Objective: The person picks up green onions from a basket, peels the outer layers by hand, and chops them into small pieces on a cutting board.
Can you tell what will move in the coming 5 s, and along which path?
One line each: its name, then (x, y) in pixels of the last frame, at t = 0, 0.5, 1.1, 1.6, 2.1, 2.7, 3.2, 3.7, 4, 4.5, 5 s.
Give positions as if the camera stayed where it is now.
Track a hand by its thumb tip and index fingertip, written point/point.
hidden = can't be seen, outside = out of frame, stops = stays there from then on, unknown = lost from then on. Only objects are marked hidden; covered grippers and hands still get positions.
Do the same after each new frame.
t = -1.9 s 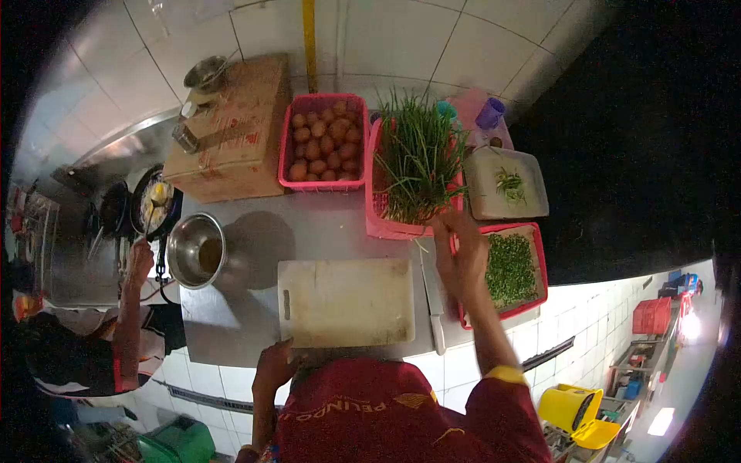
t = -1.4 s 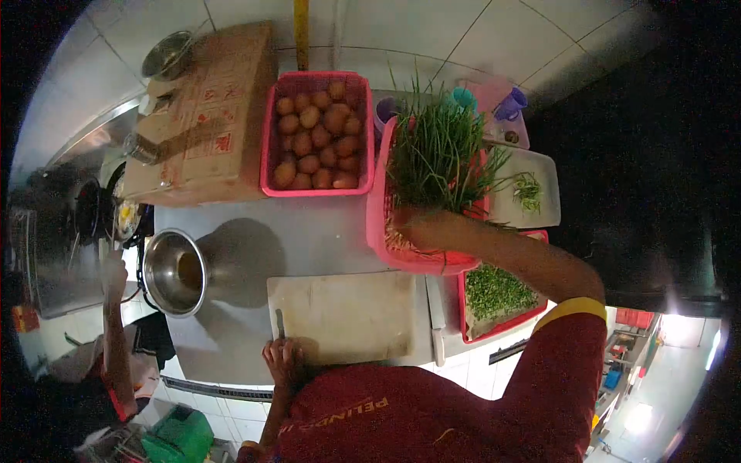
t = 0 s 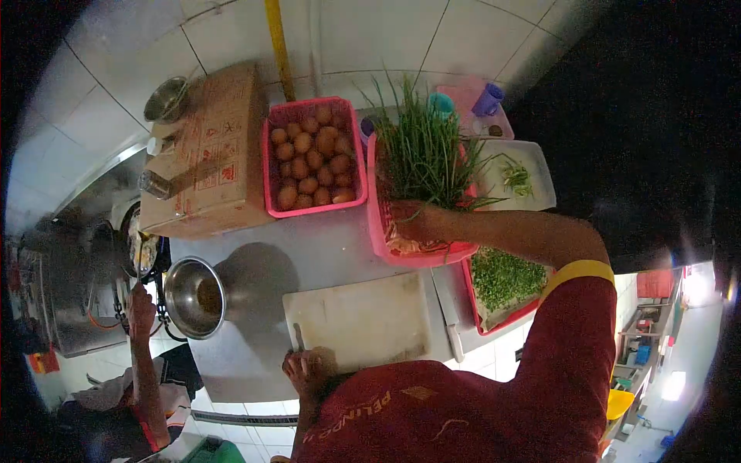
bunch of green onions: (424, 179) (431, 179) (480, 132) (504, 123) (673, 194) (326, 345) (326, 345) (335, 344) (329, 359) (357, 358) (355, 362)
left hand: (318, 359)/(306, 352) (319, 358)/(307, 351) (313, 361)/(307, 355) (312, 364)/(307, 359) (301, 349)/(294, 341) (200, 416)/(206, 405) (372, 351)/(369, 337) (355, 364)/(354, 357) (327, 368)/(338, 363) (353, 364)/(362, 357) (359, 365)/(370, 364)
right hand: (394, 222)/(386, 229) (440, 211)/(420, 205) (503, 88)/(485, 67) (566, 63)/(546, 53) unknown

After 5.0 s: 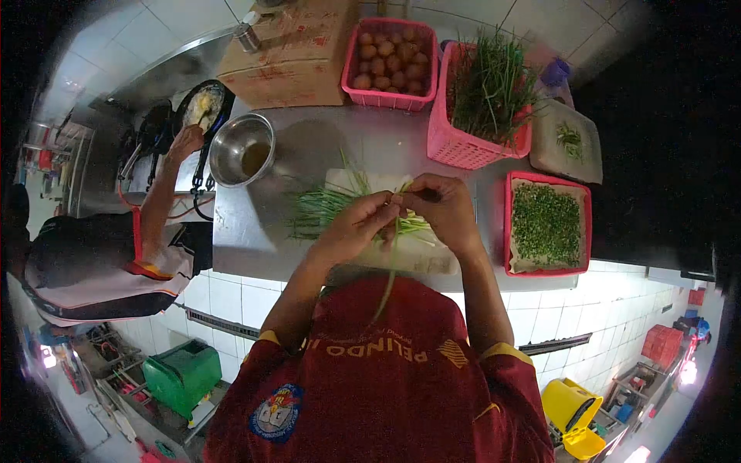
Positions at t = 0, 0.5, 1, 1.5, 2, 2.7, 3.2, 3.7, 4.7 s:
bunch of green onions: (388, 214) (370, 214) (321, 203) (388, 205) (304, 213) (392, 206) (376, 226) (305, 205) (372, 205)
left hand: (394, 205)/(403, 216) (375, 197)/(383, 206) (320, 176)/(328, 191) (397, 182)/(413, 189) (301, 187)/(313, 200) (398, 189)/(409, 185) (383, 192)/(388, 223) (290, 160)/(310, 189) (374, 174)/(384, 197)
right hand: (401, 197)/(405, 197) (407, 209)/(409, 206) (434, 239)/(436, 235) (417, 180)/(418, 174) (436, 231)/(439, 228) (420, 207)/(420, 197) (412, 195)/(421, 191) (437, 226)/(441, 224) (454, 212)/(457, 199)

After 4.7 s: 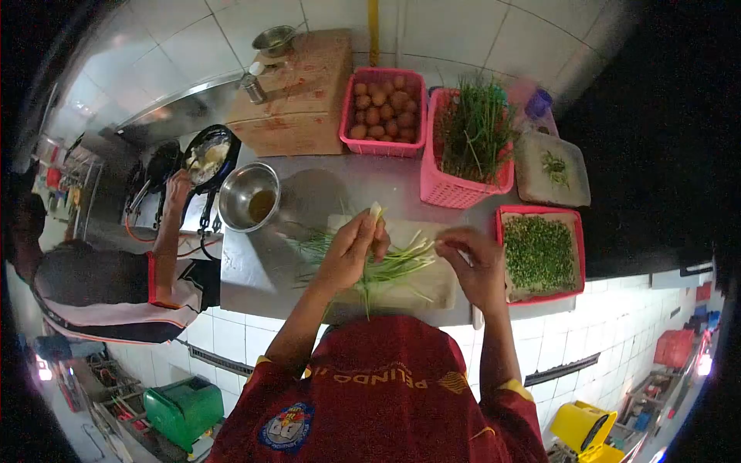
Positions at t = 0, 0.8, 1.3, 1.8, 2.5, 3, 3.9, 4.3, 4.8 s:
bunch of green onions: (369, 245) (380, 242) (283, 264) (351, 245) (312, 253) (340, 249) (362, 255) (279, 246) (341, 249)
left hand: (369, 218)/(379, 238) (376, 214)/(395, 231) (273, 239)/(291, 249) (358, 230)/(373, 227) (310, 234)/(319, 253) (342, 228)/(350, 244) (366, 235)/(377, 237) (257, 225)/(277, 239) (338, 218)/(347, 236)
right hand: (440, 247)/(443, 236) (398, 210)/(399, 201) (430, 265)/(431, 258) (431, 245)/(423, 229) (436, 246)/(436, 239) (434, 264)/(434, 258) (402, 231)/(411, 219) (403, 307)/(405, 305) (409, 313)/(397, 312)

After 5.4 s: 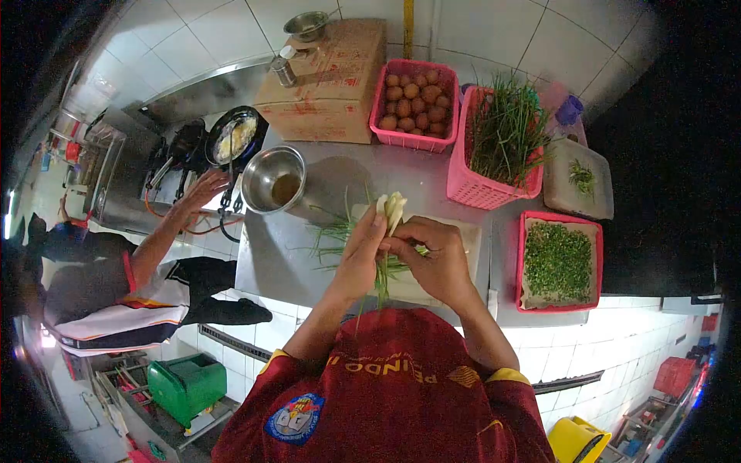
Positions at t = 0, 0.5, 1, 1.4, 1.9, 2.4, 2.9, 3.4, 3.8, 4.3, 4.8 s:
bunch of green onions: (384, 241) (374, 236) (352, 241) (413, 255) (407, 270) (364, 248) (380, 241) (420, 248) (418, 243) (417, 247) (361, 241)
left hand: (379, 215)/(388, 195) (370, 213)/(380, 218) (348, 218)/(357, 229) (425, 239)/(436, 235) (419, 243)/(429, 259) (362, 226)/(372, 240) (385, 223)/(391, 232) (424, 218)/(440, 222) (433, 228)/(437, 226) (425, 233)/(434, 233) (365, 224)/(374, 232)
right hand: (387, 245)/(389, 237) (396, 257)/(399, 252) (468, 258)/(466, 252) (453, 259)/(454, 250) (438, 246)/(438, 233) (456, 258)/(454, 250) (460, 244)/(461, 236) (442, 226)/(441, 214) (436, 221)/(436, 210) (440, 230)/(436, 210) (458, 249)/(457, 244)

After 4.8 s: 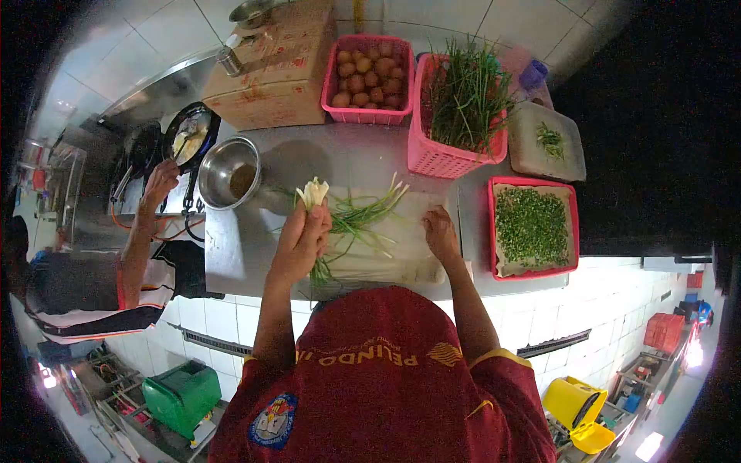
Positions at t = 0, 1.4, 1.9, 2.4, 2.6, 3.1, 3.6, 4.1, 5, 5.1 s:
bunch of green onions: (315, 226) (290, 237) (308, 228) (328, 219) (329, 225) (281, 235) (308, 221) (332, 225) (281, 241) (293, 237)
left hand: (317, 207)/(328, 215) (280, 211)/(294, 219) (284, 197)/(321, 199) (311, 190)/(334, 175) (310, 200)/(334, 184) (262, 203)/(277, 205) (303, 193)/(315, 191) (314, 201)/(338, 190) (257, 206)/(275, 211) (281, 206)/(297, 212)
right hand: (425, 222)/(423, 216) (411, 186)/(415, 199) (403, 188)/(408, 184) (336, 209)/(335, 204) (330, 212)/(334, 207) (396, 196)/(402, 194) (370, 181)/(378, 181) (325, 226)/(333, 221) (397, 223)/(401, 238) (395, 214)/(398, 227)

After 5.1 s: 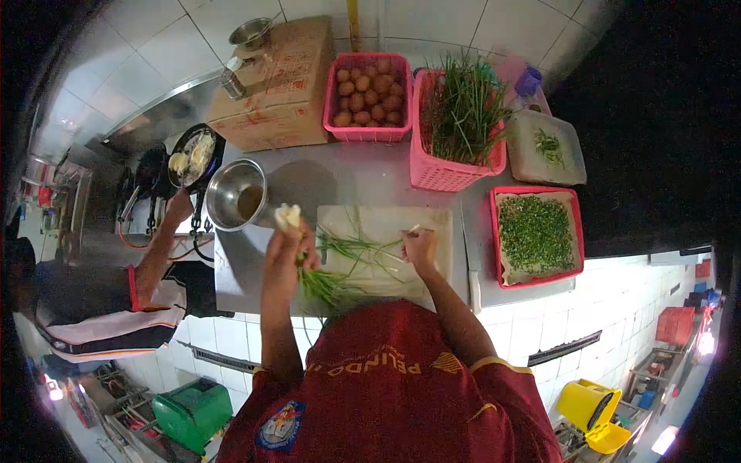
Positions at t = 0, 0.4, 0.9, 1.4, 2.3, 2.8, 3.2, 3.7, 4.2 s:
bunch of green onions: (303, 257) (321, 248) (337, 248) (296, 253) (279, 249) (345, 239) (348, 252) (259, 266) (278, 244)
left hand: (291, 228)/(306, 233) (311, 218)/(329, 221) (321, 223)/(349, 211) (279, 227)/(295, 228) (256, 221)/(280, 223) (339, 211)/(357, 222) (336, 221)/(356, 221) (228, 236)/(252, 238) (273, 213)/(283, 219)
right hand: (400, 229)/(404, 243) (390, 211)/(393, 215) (346, 236)/(343, 225) (359, 244)/(353, 226) (411, 266)/(411, 263) (377, 242)/(380, 232) (360, 216)/(361, 208) (406, 267)/(395, 264) (402, 254)/(405, 247)

